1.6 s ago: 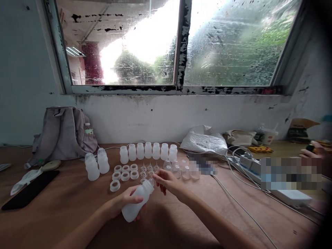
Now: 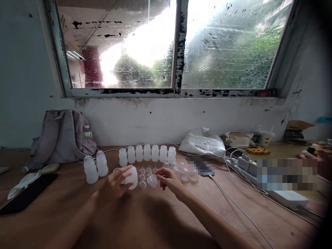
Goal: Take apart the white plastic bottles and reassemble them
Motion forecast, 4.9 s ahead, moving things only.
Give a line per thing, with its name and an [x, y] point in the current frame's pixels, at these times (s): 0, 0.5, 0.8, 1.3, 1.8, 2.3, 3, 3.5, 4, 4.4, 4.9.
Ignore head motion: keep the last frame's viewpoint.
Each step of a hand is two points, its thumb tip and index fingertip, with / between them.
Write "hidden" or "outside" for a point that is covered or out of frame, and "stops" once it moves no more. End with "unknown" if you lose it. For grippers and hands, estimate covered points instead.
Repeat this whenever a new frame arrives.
white plastic bottle: [131, 178] [113, 159] [115, 159] [115, 157] [112, 159] stops
white screw ring: [152, 181] [152, 183] [152, 185] [152, 196] [150, 198] [146, 198] [141, 197] [124, 190] [124, 188] stops
clear silicone nipple: [154, 176] [154, 178] [154, 180] [153, 190] [150, 192] [148, 194] [150, 184] stops
left hand: [130, 182]/[133, 174] [115, 154]/[117, 151] [116, 157]/[117, 152] [115, 159]/[117, 150] [127, 163]/[127, 152] [141, 204]/[148, 195] [140, 200]/[141, 199] [125, 179]/[126, 186] [125, 179]/[126, 184] [126, 182]/[128, 184] [128, 183]/[129, 183]
right hand: [157, 175]/[157, 175] [156, 176]/[156, 177] [155, 179]/[155, 179] [152, 191]/[152, 190] [149, 196]/[151, 193] [146, 201]/[152, 194] [149, 186]/[155, 186] [154, 185]/[153, 183] [154, 182]/[151, 180] [152, 185]/[149, 179] [156, 180]/[152, 176]

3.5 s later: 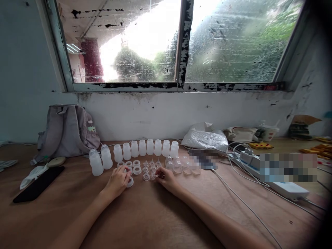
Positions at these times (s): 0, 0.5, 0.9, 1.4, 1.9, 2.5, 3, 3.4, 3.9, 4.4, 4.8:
white plastic bottle: [106, 159] [106, 159] [106, 159] [106, 159] [106, 159] [106, 159] [106, 159] [107, 159] [106, 158] [141, 183] [146, 188]
white screw ring: [105, 150] [105, 150] [105, 150] [105, 150] [105, 150] [105, 150] [105, 150] [111, 156] [121, 164] [133, 174] [145, 177]
clear plastic bottle cap: [104, 147] [104, 147] [104, 147] [104, 147] [104, 147] [104, 147] [104, 147] hidden hidden hidden [145, 172]
left hand: [130, 172]/[130, 179] [130, 172]/[131, 177] [131, 174]/[132, 176] [133, 176]/[133, 176] [132, 175]/[133, 176] [134, 177]/[135, 176] [118, 158]/[118, 148] [111, 155]/[108, 144] [112, 158]/[115, 149] [137, 185]/[137, 172] [149, 192]/[144, 168]
right hand: [157, 177]/[156, 176] [157, 175]/[155, 173] [155, 178]/[153, 172] [160, 173]/[156, 169] [166, 176]/[161, 171] [163, 175]/[160, 170] [163, 176]/[161, 165] [163, 176]/[161, 165] [164, 176]/[161, 164] [158, 174]/[156, 163] [153, 181]/[150, 183]

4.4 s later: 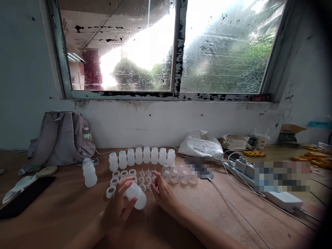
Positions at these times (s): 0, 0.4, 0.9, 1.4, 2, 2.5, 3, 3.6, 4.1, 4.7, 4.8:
white plastic bottle: [135, 196] [141, 201] [143, 202] [146, 206] [135, 222] [132, 200] [135, 200] [138, 197] [142, 213] [136, 221] [133, 214]
white screw ring: [128, 185] [140, 188] [150, 191] [156, 197] [151, 204] [138, 182] [140, 184] [145, 188] [152, 199] [148, 197] [144, 191]
clear silicone nipple: hidden hidden hidden hidden [156, 199] [140, 175] [142, 177] [147, 185] [156, 196] [153, 192] [149, 187]
clear plastic bottle cap: hidden [140, 183] [153, 187] [159, 192] [167, 175] [166, 179] [170, 185] stops
left hand: [132, 198]/[132, 183] [144, 204]/[139, 179] [144, 211]/[147, 194] [148, 219]/[152, 201] [143, 223]/[153, 216] [139, 196]/[142, 191] [144, 200]/[143, 191] [143, 204]/[143, 188] [152, 222]/[151, 215] [142, 219]/[152, 214] [139, 209]/[148, 205]
right hand: [154, 184]/[152, 173] [149, 192]/[145, 195] [152, 190]/[150, 182] [156, 186]/[164, 195] [166, 171]/[170, 182] [160, 175]/[162, 177] [169, 183]/[171, 179] [143, 196]/[147, 196] [146, 196]/[153, 202] [147, 201]/[146, 191] [147, 196]/[148, 186]

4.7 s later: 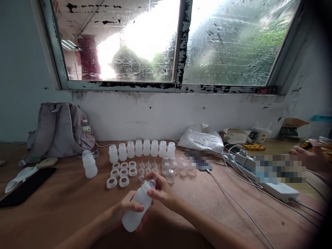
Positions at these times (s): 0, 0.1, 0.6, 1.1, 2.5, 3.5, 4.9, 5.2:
white plastic bottle: [136, 211] [133, 204] [132, 200] [133, 202] [135, 185] [105, 158] stops
white screw ring: [148, 187] [144, 182] [144, 180] [145, 183] [151, 176] [146, 193] stops
clear silicone nipple: [153, 183] [148, 178] [148, 176] [149, 177] [153, 171] [147, 188] stops
left hand: [142, 207]/[151, 203] [139, 199]/[148, 195] [139, 197]/[146, 193] [141, 199]/[146, 196] [137, 188]/[136, 179] [110, 155]/[108, 155] [145, 197]/[147, 190] [147, 198]/[145, 192]
right hand: [147, 191]/[146, 181] [147, 187]/[148, 177] [153, 173]/[154, 177] [153, 173]/[154, 176] [158, 166]/[157, 168] [148, 187]/[146, 186] [145, 188]/[150, 193] [146, 185]/[149, 188]

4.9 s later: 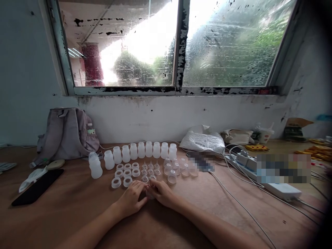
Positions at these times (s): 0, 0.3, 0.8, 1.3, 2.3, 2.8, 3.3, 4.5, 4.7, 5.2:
white plastic bottle: [95, 167] [95, 167] [95, 167] [95, 167] [95, 167] [94, 164] hidden [147, 220] [130, 210] [142, 187]
white screw ring: [149, 194] [148, 194] [148, 191] [140, 185] [136, 180] stops
white screw ring: [93, 158] [93, 158] [93, 158] [93, 158] [93, 158] [93, 158] hidden [159, 218] [138, 206] [148, 182]
clear silicone nipple: [149, 190] [149, 188] [152, 180] [158, 178] stops
clear silicone nipple: hidden hidden hidden hidden hidden hidden hidden hidden [144, 204] [152, 179]
clear plastic bottle cap: [93, 154] [93, 154] [93, 154] [93, 154] [93, 154] [92, 154] hidden [167, 214] [183, 190] [180, 175]
left hand: [148, 197]/[150, 190] [150, 197]/[148, 192] [146, 194]/[149, 192] [141, 187]/[141, 188] [133, 177]/[136, 176] [110, 160]/[109, 153] unknown
right hand: [148, 188]/[153, 192] [149, 185]/[152, 188] [153, 181]/[152, 177] [161, 179]/[159, 175] [161, 179]/[159, 172] [159, 178]/[156, 169] [157, 178]/[154, 172] [167, 232]/[164, 213] [182, 198]/[180, 189] [182, 179]/[183, 172]

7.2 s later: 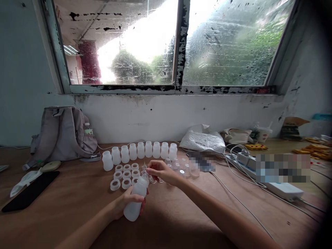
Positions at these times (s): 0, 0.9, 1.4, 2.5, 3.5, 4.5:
white plastic bottle: [135, 202] [135, 201] [131, 186] [99, 169] stops
white screw ring: [143, 181] [144, 179] [147, 171] [149, 199] [148, 198] [140, 202]
clear silicone nipple: [145, 174] [145, 173] [149, 168] [149, 193] [148, 192] [147, 187]
left hand: [143, 199]/[147, 195] [138, 183]/[147, 186] [135, 178]/[135, 172] [105, 164]/[93, 155] [144, 199]/[147, 198] [145, 210]/[141, 203]
right hand: [147, 170]/[149, 172] [148, 169]/[147, 169] [150, 163]/[151, 165] [149, 202]/[147, 190] [147, 199]/[148, 194] [148, 194]/[145, 184]

